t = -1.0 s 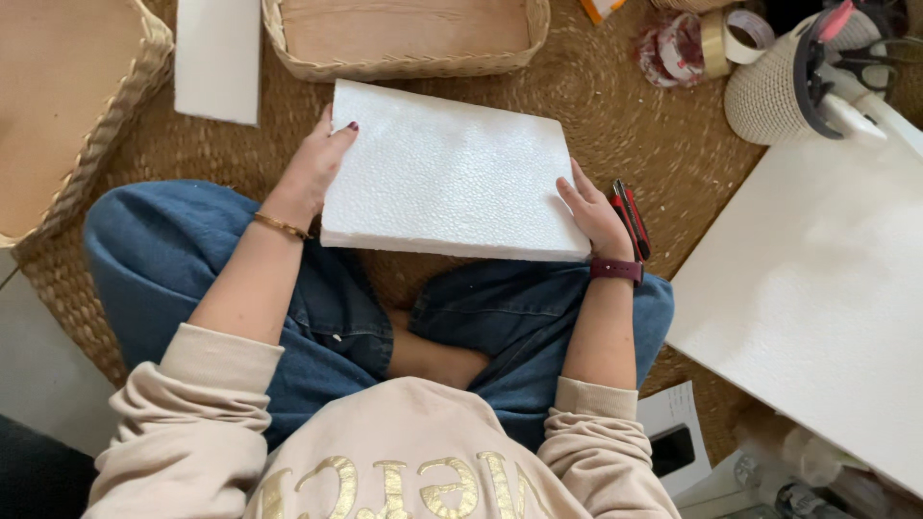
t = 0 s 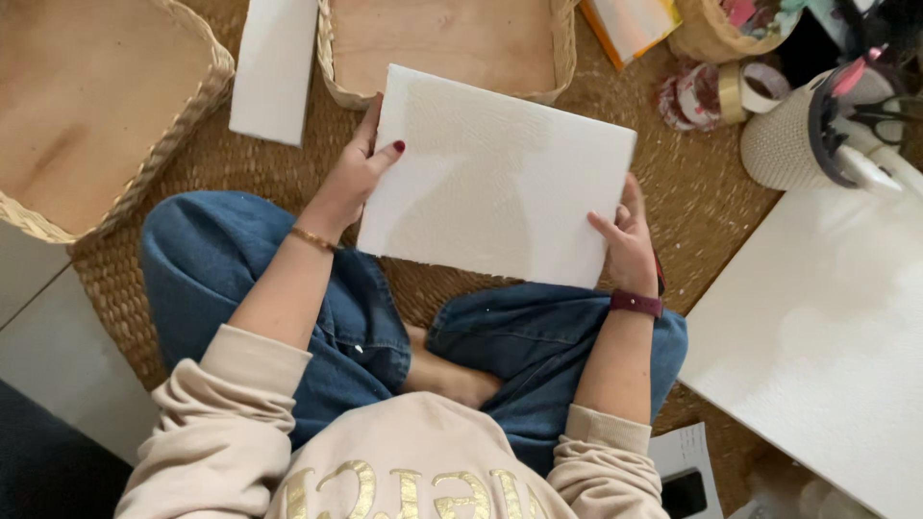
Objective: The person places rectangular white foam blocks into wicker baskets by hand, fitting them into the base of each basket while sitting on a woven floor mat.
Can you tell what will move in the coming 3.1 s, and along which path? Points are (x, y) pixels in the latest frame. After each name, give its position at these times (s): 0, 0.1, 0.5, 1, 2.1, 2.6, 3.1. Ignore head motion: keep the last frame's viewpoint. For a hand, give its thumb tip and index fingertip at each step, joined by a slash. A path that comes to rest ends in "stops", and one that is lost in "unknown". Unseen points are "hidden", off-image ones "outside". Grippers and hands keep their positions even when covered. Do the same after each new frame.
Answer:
stack of white foam blocks: (493, 179) (508, 172) (443, 176) (426, 172) (526, 104) (554, 128) (638, 117)
left hand: (403, 151)/(380, 101) (403, 158)/(375, 92) (437, 214)/(479, 103) (478, 189)/(490, 180) (487, 139)/(447, 48) (528, 158)/(478, 68) (658, 209)/(612, 87)
right hand: (593, 224)/(623, 183) (598, 232)/(640, 184) (545, 247)/(575, 201) (550, 236)/(583, 185) (659, 239)/(680, 183) (587, 249)/(657, 195) (593, 261)/(658, 232)

